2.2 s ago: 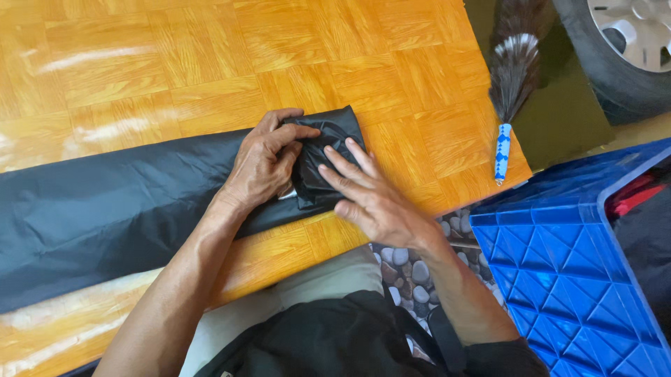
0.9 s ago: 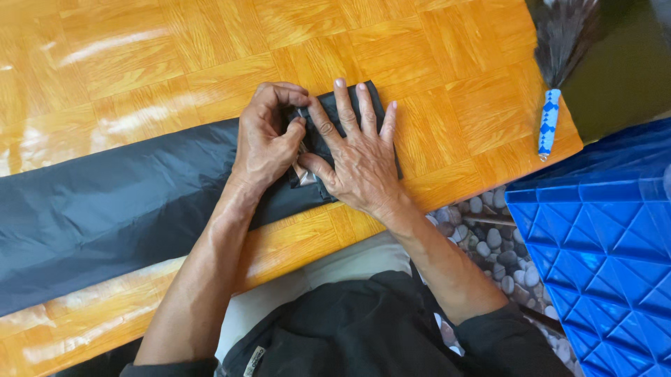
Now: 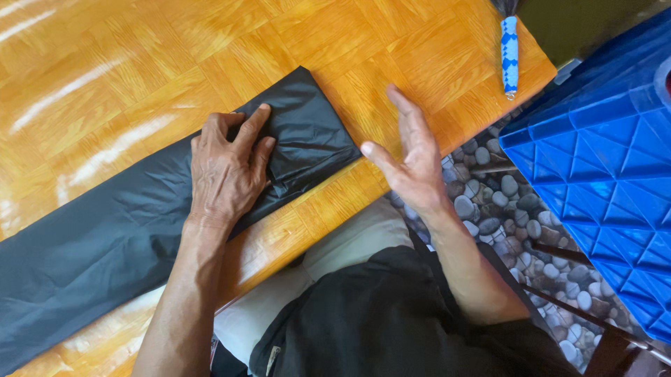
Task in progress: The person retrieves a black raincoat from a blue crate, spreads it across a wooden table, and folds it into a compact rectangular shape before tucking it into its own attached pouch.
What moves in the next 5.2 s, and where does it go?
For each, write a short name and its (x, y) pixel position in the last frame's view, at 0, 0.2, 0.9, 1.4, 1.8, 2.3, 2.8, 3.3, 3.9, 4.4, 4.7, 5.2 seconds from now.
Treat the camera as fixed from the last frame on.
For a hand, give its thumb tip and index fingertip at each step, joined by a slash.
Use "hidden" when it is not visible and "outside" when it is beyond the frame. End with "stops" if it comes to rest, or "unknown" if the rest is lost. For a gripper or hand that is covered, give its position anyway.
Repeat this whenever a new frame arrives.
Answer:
black raincoat with red stripe: (142, 225) (143, 223) (134, 230) (121, 236) (119, 245) (127, 238) (125, 237) (129, 233) (131, 249) (137, 233) (149, 241) (150, 234)
left hand: (271, 146)/(263, 115) (268, 148)/(267, 117) (266, 150)/(265, 117) (267, 153)/(264, 121) (268, 158)/(262, 125) (267, 159)/(261, 124) (266, 158)/(261, 125) (267, 159)/(260, 126) (266, 122)/(256, 95) (279, 130)/(277, 109) (276, 134)/(270, 111) (274, 134)/(269, 121)
right hand: (360, 157)/(386, 98) (352, 184)/(369, 133) (347, 178)/(350, 142) (361, 159)/(357, 115) (315, 78)/(304, 67) (272, 65)/(272, 72) (257, 67)/(277, 82) (283, 126)/(276, 96) (277, 129)/(255, 93) (287, 113)/(279, 68) (285, 116)/(341, 21) (327, 90)/(398, 53)

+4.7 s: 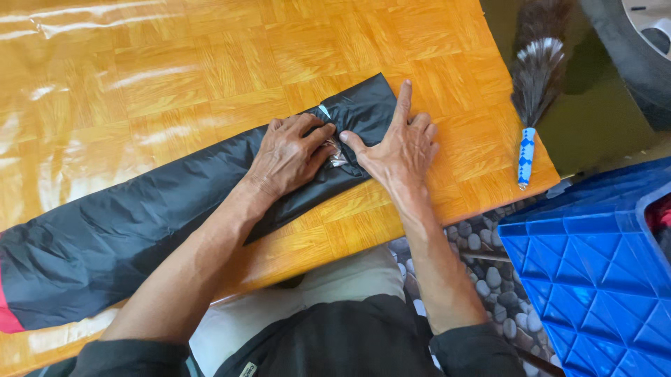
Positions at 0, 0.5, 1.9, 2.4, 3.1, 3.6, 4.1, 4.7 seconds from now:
black raincoat with red stripe: (194, 209) (194, 205) (162, 231) (162, 225) (173, 189) (186, 175) stops
left hand: (332, 155)/(334, 136) (332, 154)/(331, 143) (292, 129)/(290, 109) (246, 114)/(239, 107) (299, 222)/(281, 156) (307, 206)/(298, 172) (309, 194)/(297, 172) (308, 191)/(296, 170)
right hand: (344, 143)/(413, 88) (388, 133)/(450, 123) (343, 203)/(305, 164) (275, 153)/(271, 118) (287, 132)/(290, 92) (286, 125)/(281, 94) (305, 74)/(299, 74) (294, 69)/(319, 85)

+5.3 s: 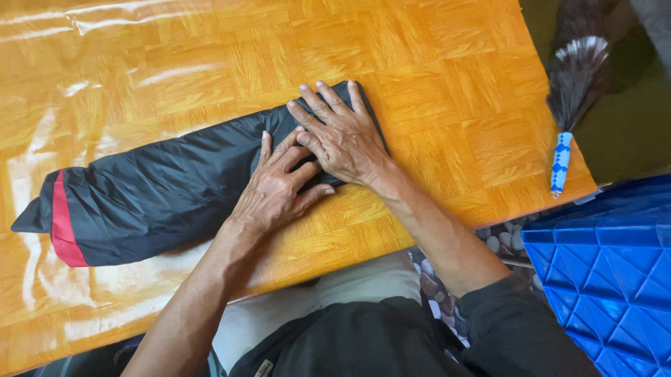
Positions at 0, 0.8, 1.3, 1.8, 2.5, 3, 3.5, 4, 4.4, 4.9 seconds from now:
black raincoat with red stripe: (210, 180) (211, 166) (223, 163) (229, 153) (242, 149) (251, 140) (284, 145) (307, 144) (307, 142) (298, 145)
left hand: (333, 196)/(322, 174) (331, 194)/(323, 163) (328, 190)/(322, 146) (324, 200)/(327, 159) (202, 153)/(198, 165) (214, 129)/(190, 154) (223, 157)/(212, 135) (254, 205)/(272, 156) (314, 144)/(299, 94) (311, 160)/(318, 118)
right hand: (300, 139)/(288, 107) (309, 128)/(310, 94) (310, 129)/(314, 89) (320, 140)/(299, 113) (320, 134)/(303, 111) (322, 134)/(306, 110) (323, 135)/(315, 117) (328, 144)/(336, 143) (331, 140)/(334, 140) (335, 120)/(318, 94)

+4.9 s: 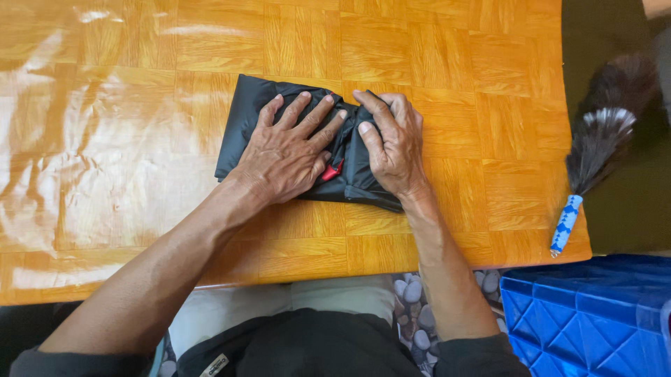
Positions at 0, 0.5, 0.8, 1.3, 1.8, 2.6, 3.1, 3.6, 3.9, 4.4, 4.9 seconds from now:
black raincoat with red stripe: (320, 145) (310, 142) (316, 140) (322, 145) (324, 147) (319, 145) (320, 139) (318, 143) (320, 141) (340, 138) (342, 143)
left hand: (328, 163)/(346, 122) (338, 173)/(348, 130) (336, 178)/(342, 122) (344, 183)/(350, 130) (346, 182)/(350, 132) (331, 180)/(349, 134) (329, 177)/(327, 148) (304, 161)/(290, 133) (299, 148)/(243, 79) (300, 171)/(322, 55) (315, 172)/(298, 67)
right hand: (365, 130)/(356, 99) (353, 129)/(365, 93) (345, 134)/(348, 114) (369, 127)/(359, 108) (396, 96)/(391, 105) (340, 182)/(344, 148) (343, 172)/(323, 155) (335, 177)/(318, 163) (334, 178)/(317, 162) (325, 179)/(320, 156) (324, 182)/(342, 152)

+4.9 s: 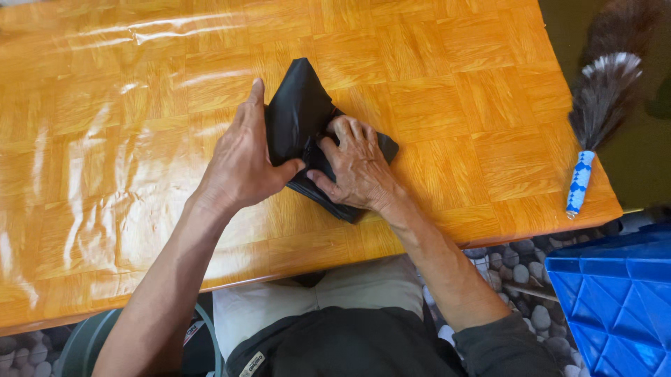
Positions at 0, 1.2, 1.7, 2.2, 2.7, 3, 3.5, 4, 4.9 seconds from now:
black raincoat with red stripe: (320, 145) (327, 153) (340, 160) (323, 171) (281, 180) (271, 174) (276, 166) (294, 156) (262, 159)
left hand: (299, 173)/(265, 89) (360, 194)/(365, 174) (349, 185)/(312, 122) (338, 194)/(293, 154) (306, 227)/(261, 159) (293, 215)/(259, 155) (281, 196)/(234, 130) (308, 200)/(281, 129) (249, 177)/(221, 162)
right hand: (313, 182)/(325, 153) (343, 98)/(363, 122) (356, 105)/(370, 133) (379, 118)/(374, 110) (353, 191)/(311, 141) (340, 177)/(313, 148) (347, 123)/(319, 133) (365, 156)/(324, 138) (277, 145)/(298, 97)

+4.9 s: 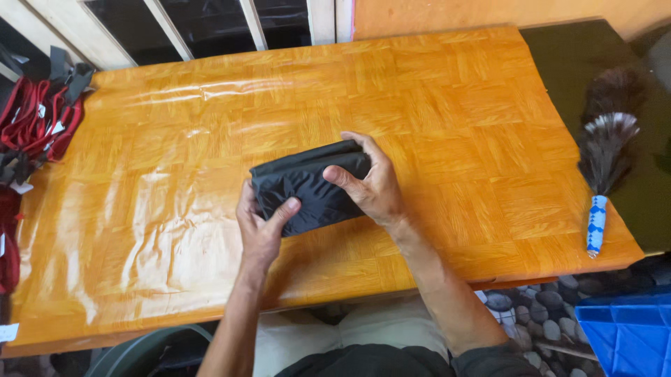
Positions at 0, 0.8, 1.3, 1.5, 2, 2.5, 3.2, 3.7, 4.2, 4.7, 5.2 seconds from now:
black raincoat with red stripe: (311, 188) (335, 189) (325, 179) (330, 179) (319, 184) (308, 177) (293, 163) (286, 163) (278, 165) (285, 166) (294, 169)
left hand: (298, 204)/(276, 190) (338, 217)/(321, 188) (327, 205)/(311, 197) (333, 208)/(316, 193) (330, 209)/(308, 196) (286, 171)/(248, 150) (259, 173)/(252, 159) (256, 177)/(245, 164) (252, 180)/(245, 169) (256, 180)/(245, 168) (268, 179)/(254, 157)
right hand: (327, 176)/(344, 140) (299, 209)/(325, 161) (282, 214)/(307, 197) (281, 215)/(298, 189) (305, 213)/(328, 166) (331, 177)/(339, 154) (300, 218)/(293, 206) (280, 225)/(283, 219) (304, 199)/(306, 206) (305, 216)/(307, 203) (325, 173)/(344, 170)

